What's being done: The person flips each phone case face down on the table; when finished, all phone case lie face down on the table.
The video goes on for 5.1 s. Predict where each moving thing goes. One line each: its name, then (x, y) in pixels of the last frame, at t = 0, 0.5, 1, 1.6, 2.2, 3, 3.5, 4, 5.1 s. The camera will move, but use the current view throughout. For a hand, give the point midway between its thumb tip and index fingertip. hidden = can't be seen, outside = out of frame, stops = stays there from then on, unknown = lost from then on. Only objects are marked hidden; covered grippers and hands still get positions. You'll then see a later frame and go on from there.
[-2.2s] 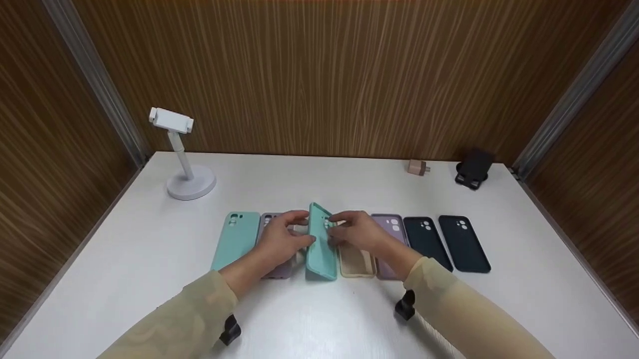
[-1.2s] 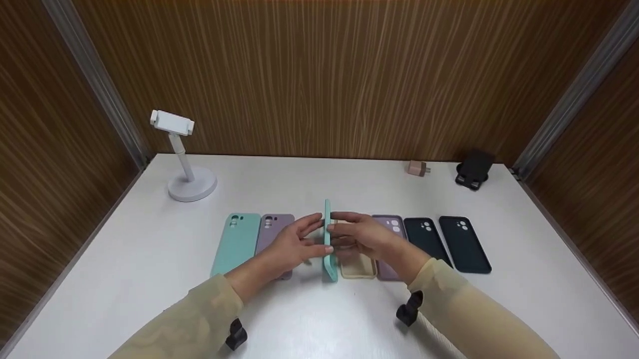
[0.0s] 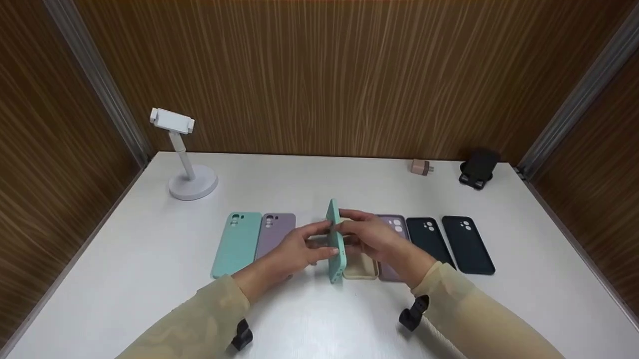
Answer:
mint green phone case: (336, 240) (336, 236) (333, 232) (324, 233) (319, 236) (317, 241) (317, 243) stops
left hand: (341, 232) (339, 227) (333, 224) (317, 223) (312, 223) (310, 228) stops
right hand: (341, 216) (345, 213) (345, 210) (346, 214) (343, 221) (341, 224) (340, 227) stops

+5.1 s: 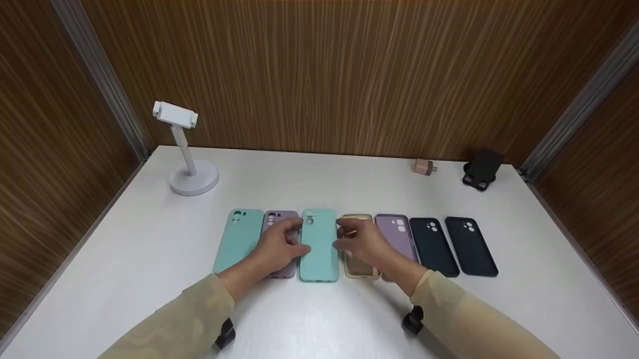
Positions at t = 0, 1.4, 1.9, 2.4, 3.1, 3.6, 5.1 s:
left hand: (311, 231) (312, 221) (341, 224) (354, 229) stops
right hand: (342, 229) (361, 216) (382, 222) (379, 230) stops

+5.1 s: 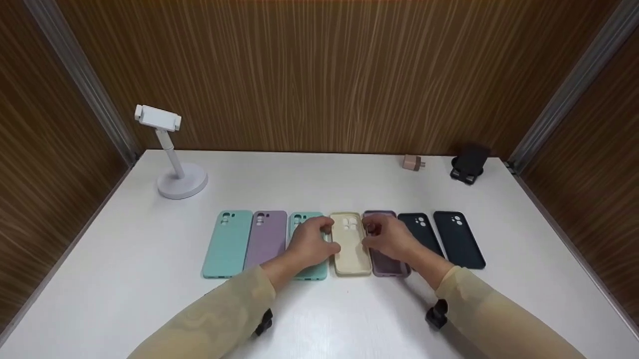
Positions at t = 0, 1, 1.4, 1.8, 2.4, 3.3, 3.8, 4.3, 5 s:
left hand: (342, 232) (338, 223) (339, 218) (339, 218) (342, 217) (344, 217) (347, 218) (347, 220) (354, 221)
right hand: (369, 229) (367, 221) (364, 219) (362, 221) (359, 222) (359, 215) (357, 211) (353, 216) (352, 209)

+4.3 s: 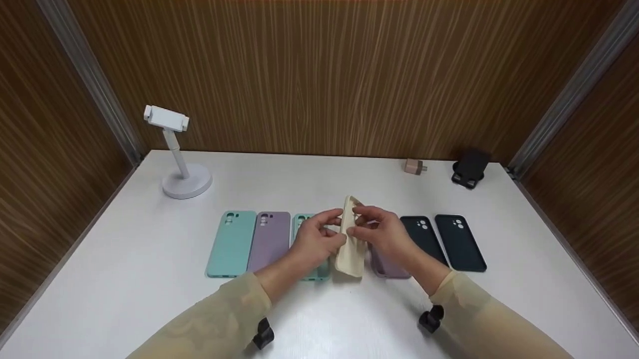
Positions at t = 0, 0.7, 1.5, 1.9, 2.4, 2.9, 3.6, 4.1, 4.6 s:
left hand: (350, 221) (357, 223) (355, 225) (347, 221) (341, 221) (342, 226) (342, 230) (341, 231) (347, 223)
right hand: (356, 218) (355, 210) (363, 213) (365, 210) (370, 215) (370, 219) (368, 224) (365, 228) (385, 217)

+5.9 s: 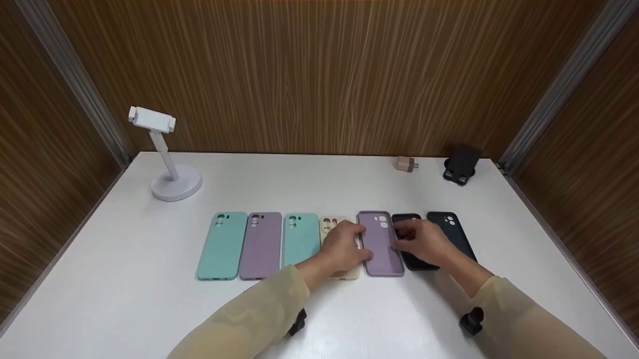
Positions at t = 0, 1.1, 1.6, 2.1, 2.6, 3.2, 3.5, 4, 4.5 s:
left hand: (373, 239) (373, 240) (372, 241) (373, 241) (387, 233) (392, 233) (392, 232) (390, 229) (383, 227)
right hand: (396, 233) (396, 232) (398, 227) (400, 221) (400, 220) (392, 219) (390, 219) (386, 219) (383, 221)

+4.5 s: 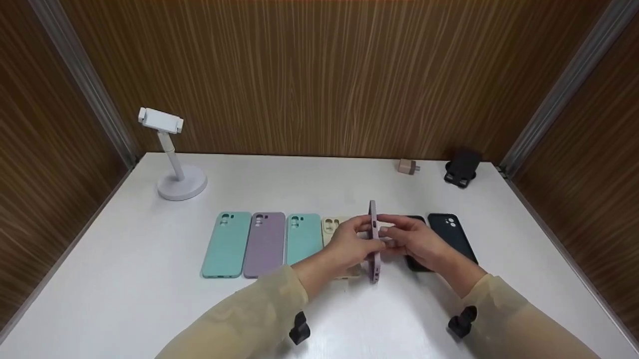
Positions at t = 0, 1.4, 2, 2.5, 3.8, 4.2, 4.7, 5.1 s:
left hand: (385, 227) (378, 222) (371, 232) (369, 236) (369, 240) (367, 240) (372, 237) (392, 234)
right hand: (385, 222) (393, 219) (397, 218) (396, 221) (395, 229) (396, 230) (410, 224) (431, 222)

